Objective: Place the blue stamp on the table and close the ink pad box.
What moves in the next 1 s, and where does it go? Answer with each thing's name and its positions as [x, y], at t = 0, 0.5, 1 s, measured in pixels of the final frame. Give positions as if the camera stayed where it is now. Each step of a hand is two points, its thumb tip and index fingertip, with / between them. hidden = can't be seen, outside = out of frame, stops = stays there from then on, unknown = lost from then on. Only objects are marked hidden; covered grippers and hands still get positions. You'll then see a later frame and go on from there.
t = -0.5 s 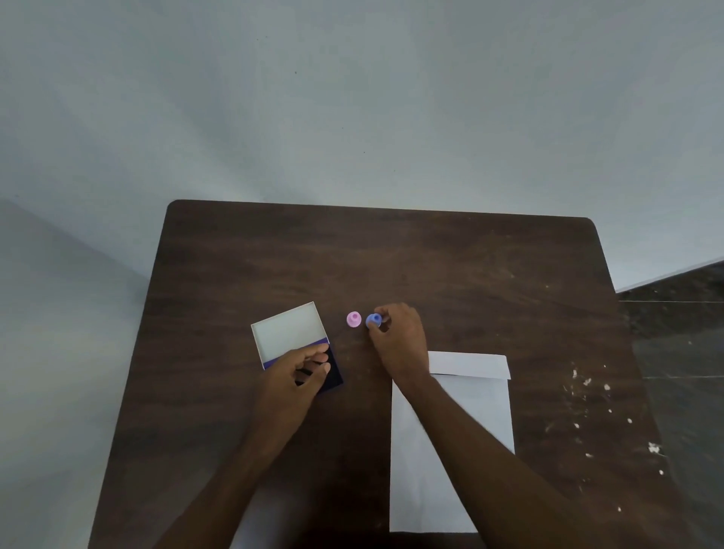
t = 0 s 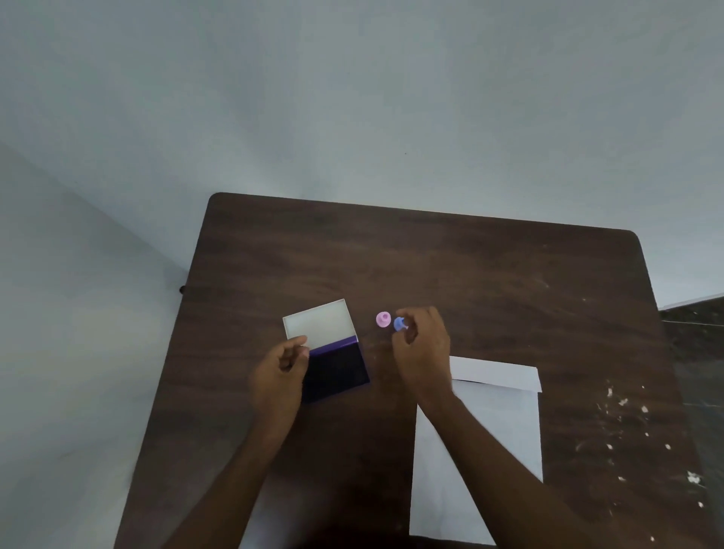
left hand: [305, 349]/[304, 337] [282, 350]/[275, 333] [275, 358]/[276, 338]
right hand: [397, 326]/[401, 315] [344, 330]/[348, 308] [357, 328]/[356, 310]

